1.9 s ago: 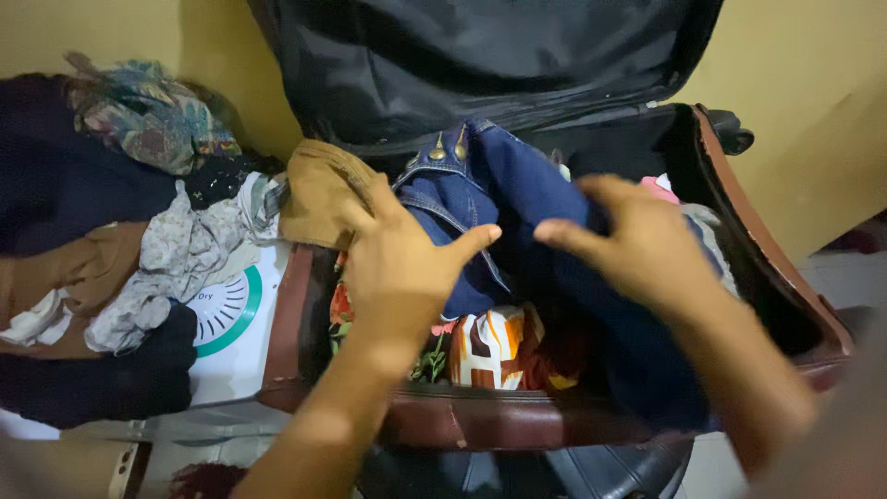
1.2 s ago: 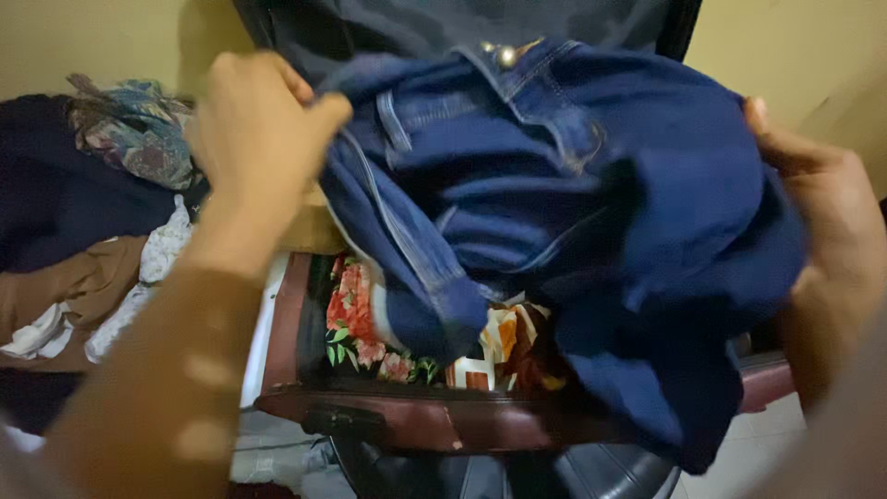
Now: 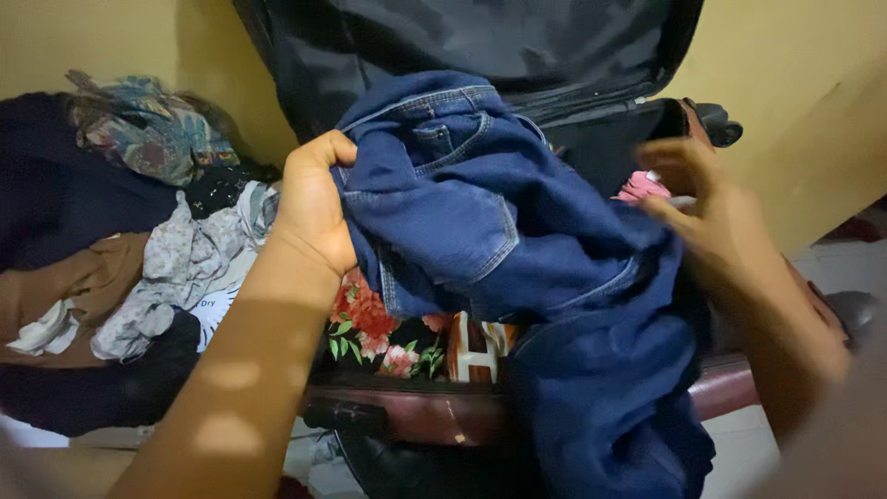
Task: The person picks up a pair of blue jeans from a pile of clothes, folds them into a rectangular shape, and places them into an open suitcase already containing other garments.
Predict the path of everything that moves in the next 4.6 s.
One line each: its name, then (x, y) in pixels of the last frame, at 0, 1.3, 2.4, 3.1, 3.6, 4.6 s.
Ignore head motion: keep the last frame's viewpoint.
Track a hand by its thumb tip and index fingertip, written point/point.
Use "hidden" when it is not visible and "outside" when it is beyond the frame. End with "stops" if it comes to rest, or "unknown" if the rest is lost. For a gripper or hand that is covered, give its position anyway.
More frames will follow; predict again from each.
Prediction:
blue denim jeans: (527, 256) (593, 306) (570, 252) (597, 281) (570, 246) (545, 249)
tan garment: (327, 204) (327, 204) (327, 204) (388, 181) (337, 167) (283, 263)
left hand: (358, 142)/(391, 137) (577, 208)/(557, 196) (459, 205)/(479, 212) (559, 285)/(559, 260) (487, 199)/(490, 186) (481, 131)/(423, 163)
right hand: (638, 205)/(650, 158) (488, 245)/(483, 230) (516, 246)/(507, 228) (579, 226)/(567, 204) (527, 252)/(509, 234) (549, 237)/(538, 216)

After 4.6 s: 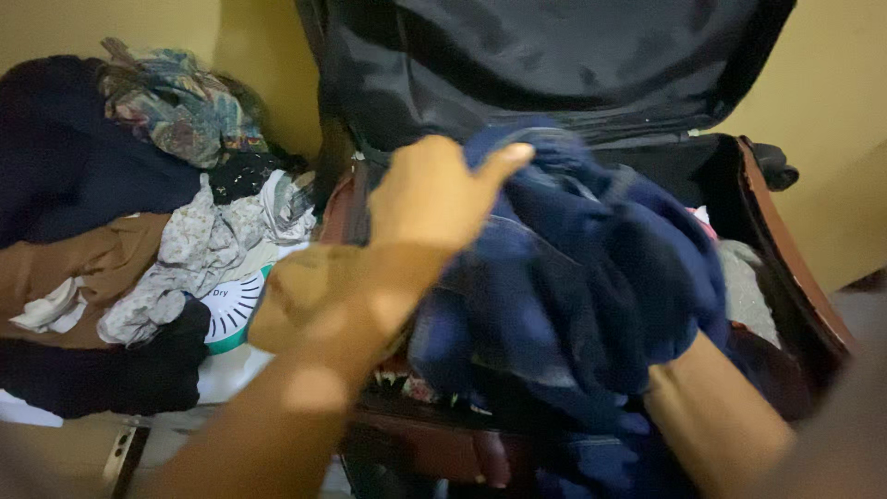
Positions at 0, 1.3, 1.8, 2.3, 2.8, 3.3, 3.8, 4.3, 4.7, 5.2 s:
blue denim jeans: (575, 284) (551, 318) (603, 246) (565, 284) (554, 307) (545, 306) (554, 315) (553, 321) (556, 322) (565, 338)
left hand: (523, 156)/(455, 180) (354, 208)/(311, 195) (493, 169)/(467, 165) (526, 316)/(507, 280) (503, 281)/(503, 285) (460, 277)/(479, 286) (503, 286)/(476, 286) (533, 314)/(518, 311) (503, 291)/(515, 292) (548, 327)/(544, 329)
right hand: (579, 269)/(568, 244) (732, 256)/(711, 265) (760, 187)/(782, 136) (508, 367)/(508, 342) (577, 304)/(592, 275) (594, 316)/(590, 307) (587, 285)/(582, 294) (618, 278)/(606, 288) (615, 274)/(628, 284) (603, 275)/(611, 284)

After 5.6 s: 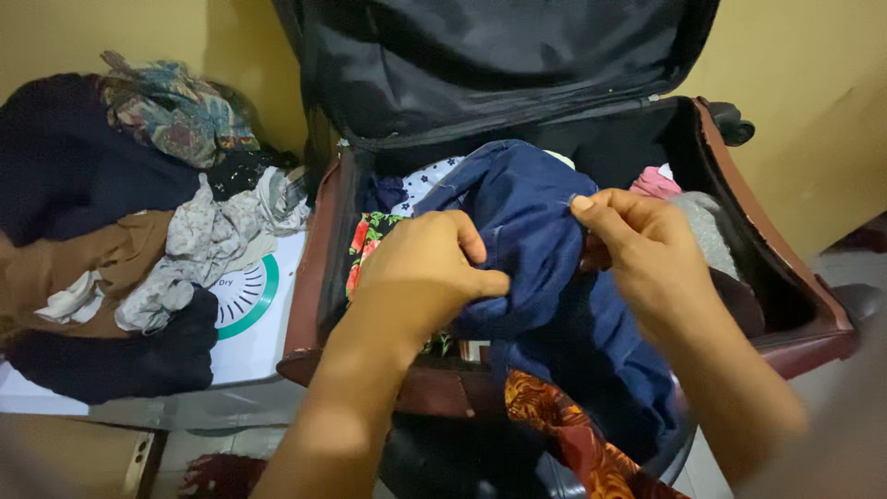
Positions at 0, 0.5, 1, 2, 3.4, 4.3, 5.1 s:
blue denim jeans: (541, 270) (537, 262) (546, 281) (550, 255) (532, 254) (547, 249) (535, 257)
left hand: (500, 285)/(474, 266) (481, 253)/(482, 251) (523, 258)/(468, 264) (593, 221)/(563, 222) (486, 234)/(497, 267) (381, 197)/(395, 211) (445, 149)/(410, 195)
right hand: (576, 204)/(566, 226) (507, 287)/(527, 248) (570, 243)/(582, 198) (555, 265)/(560, 206) (559, 281)/(548, 236) (606, 217)/(598, 207) (573, 194)/(569, 182)

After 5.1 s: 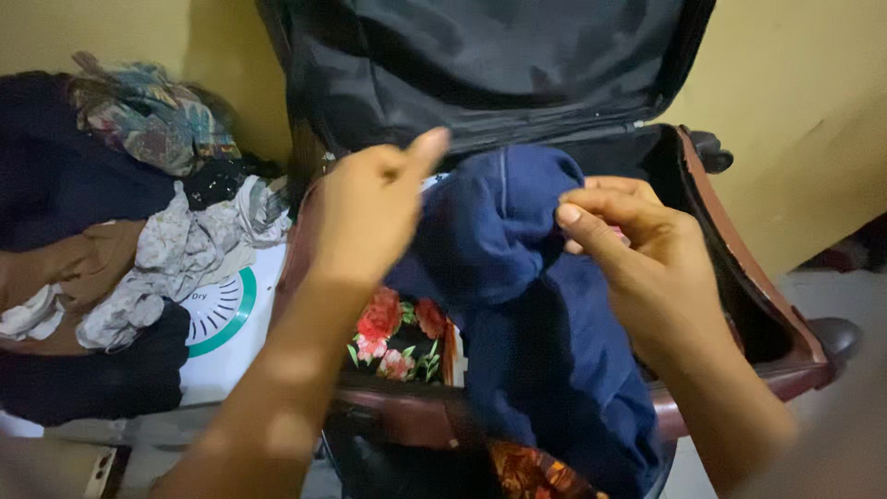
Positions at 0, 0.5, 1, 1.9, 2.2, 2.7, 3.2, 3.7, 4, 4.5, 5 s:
blue denim jeans: (527, 277) (531, 297) (525, 297) (511, 287) (515, 297) (523, 294) (538, 283) (531, 287) (543, 282) (527, 254) (524, 284)
left hand: (438, 163)/(400, 207) (396, 163)/(414, 188) (534, 236)/(493, 238) (483, 239)/(466, 266) (547, 247)/(511, 291) (539, 222)/(500, 283) (474, 230)/(447, 308) (405, 182)/(420, 184) (378, 163)/(401, 162) (301, 110)/(315, 117) (507, 221)/(444, 211)
right hand: (569, 218)/(564, 204) (555, 270)/(562, 226) (562, 277)/(573, 249) (554, 271)/(550, 265) (532, 283)/(547, 244) (522, 314)/(519, 267) (571, 300)/(554, 272) (588, 305)/(566, 285) (621, 292)/(604, 256) (610, 211)/(603, 228) (506, 245)/(509, 241)

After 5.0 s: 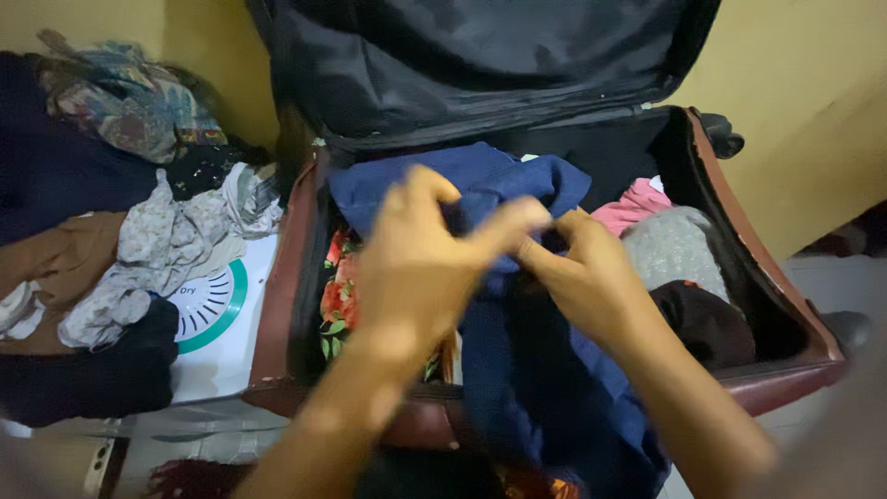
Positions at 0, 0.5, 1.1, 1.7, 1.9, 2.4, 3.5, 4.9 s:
blue denim jeans: (520, 284) (506, 270) (516, 291) (499, 281) (494, 281) (505, 290) (512, 302) (501, 305)
left hand: (501, 218)/(434, 207) (431, 189)/(451, 194) (481, 208)/(443, 211) (420, 188)/(470, 200) (426, 180)/(485, 195) (491, 285)/(473, 228) (512, 270)/(478, 251) (483, 227)/(480, 252)
right hand: (501, 244)/(503, 238) (531, 238)/(534, 256) (524, 212)/(520, 232) (520, 270)/(527, 239) (526, 262)/(532, 242) (518, 275)/(539, 232) (556, 224)/(542, 229) (513, 309)/(515, 282)

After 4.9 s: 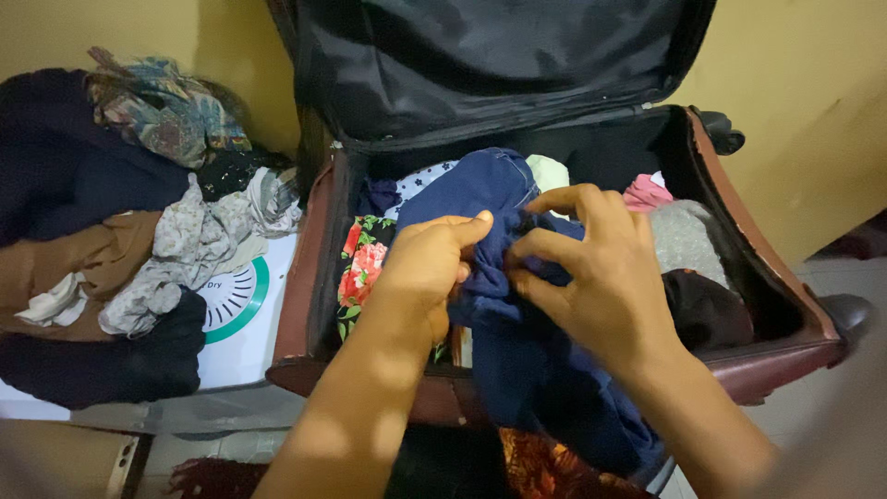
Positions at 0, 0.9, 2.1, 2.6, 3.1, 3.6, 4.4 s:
left hand: (489, 213)/(486, 237) (396, 214)/(432, 237) (440, 157)/(409, 181) (513, 227)/(511, 239) (480, 201)/(473, 246) (569, 271)/(491, 231) (483, 215)/(512, 233)
right hand: (516, 286)/(518, 259) (538, 294)/(539, 270) (610, 232)/(631, 221) (547, 274)/(557, 240) (593, 266)/(555, 246) (572, 223)/(557, 240) (554, 249)/(544, 241)

